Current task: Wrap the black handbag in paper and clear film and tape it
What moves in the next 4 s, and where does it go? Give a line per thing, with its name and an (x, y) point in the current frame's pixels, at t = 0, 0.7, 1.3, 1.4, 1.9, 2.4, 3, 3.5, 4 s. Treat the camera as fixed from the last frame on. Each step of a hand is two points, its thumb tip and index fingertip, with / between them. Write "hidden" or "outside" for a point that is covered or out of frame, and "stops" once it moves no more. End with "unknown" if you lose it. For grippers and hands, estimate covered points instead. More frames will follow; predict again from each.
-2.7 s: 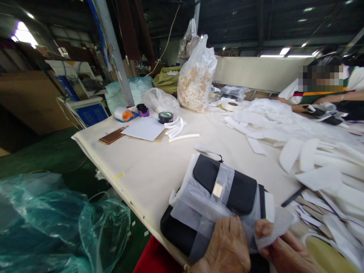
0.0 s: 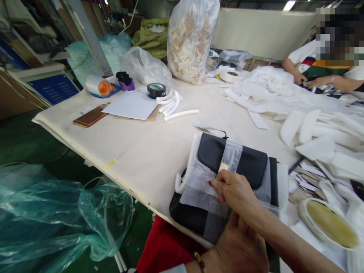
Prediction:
translucent wrapping paper: (213, 190) (213, 188) (207, 184) (207, 184) (208, 185) (206, 182) (205, 181) (203, 180) (202, 177)
left hand: (269, 244)/(269, 218) (235, 232)/(233, 207) (231, 223)/(226, 197) (231, 224)/(226, 200) (232, 223)/(225, 193) (230, 221)/(220, 190) (231, 222)/(220, 191) (231, 221)/(221, 195) (229, 217)/(225, 191)
right hand: (213, 181)/(217, 189) (212, 181)/(215, 187) (207, 177)/(209, 181) (207, 177)/(209, 181) (206, 175)/(210, 183) (206, 174)/(211, 182) (204, 173)/(204, 177) (200, 173)/(204, 177) (199, 163)/(202, 169)

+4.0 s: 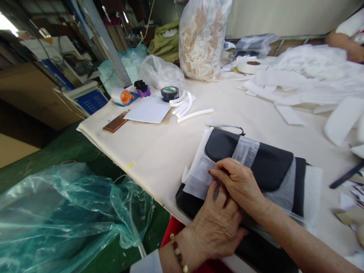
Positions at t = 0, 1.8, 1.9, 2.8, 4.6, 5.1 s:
translucent wrapping paper: (216, 182) hidden hidden (227, 188) (225, 182) (223, 182)

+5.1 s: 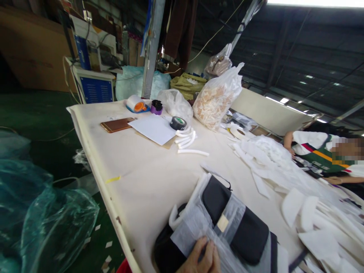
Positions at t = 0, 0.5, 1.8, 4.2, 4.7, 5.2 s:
left hand: (217, 261)/(215, 252) outside/(227, 261) outside/(221, 269) unknown

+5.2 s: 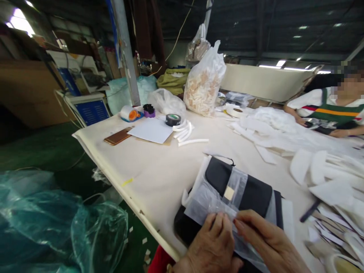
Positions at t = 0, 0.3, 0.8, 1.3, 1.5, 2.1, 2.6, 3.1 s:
black handbag: (229, 209) (229, 209) (229, 209) (229, 209) (229, 209) (229, 209) (229, 209) (236, 226)
translucent wrapping paper: (222, 212) (217, 206) (218, 209) (217, 209) (217, 208) (218, 210) (237, 226) (242, 233)
left hand: (244, 263)/(233, 227) (245, 261)/(240, 223) (244, 262)/(235, 229) (244, 264)/(232, 229) (243, 264)/(233, 230) (244, 265)/(234, 224) (230, 243)/(231, 219) (222, 199)/(209, 195)

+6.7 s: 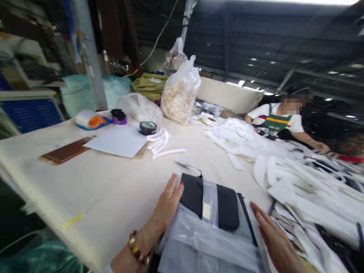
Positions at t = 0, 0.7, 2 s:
translucent wrapping paper: (208, 244) (211, 239) (198, 239)
right hand: (259, 212)/(251, 203) (248, 201)/(241, 193) (276, 231)/(274, 242)

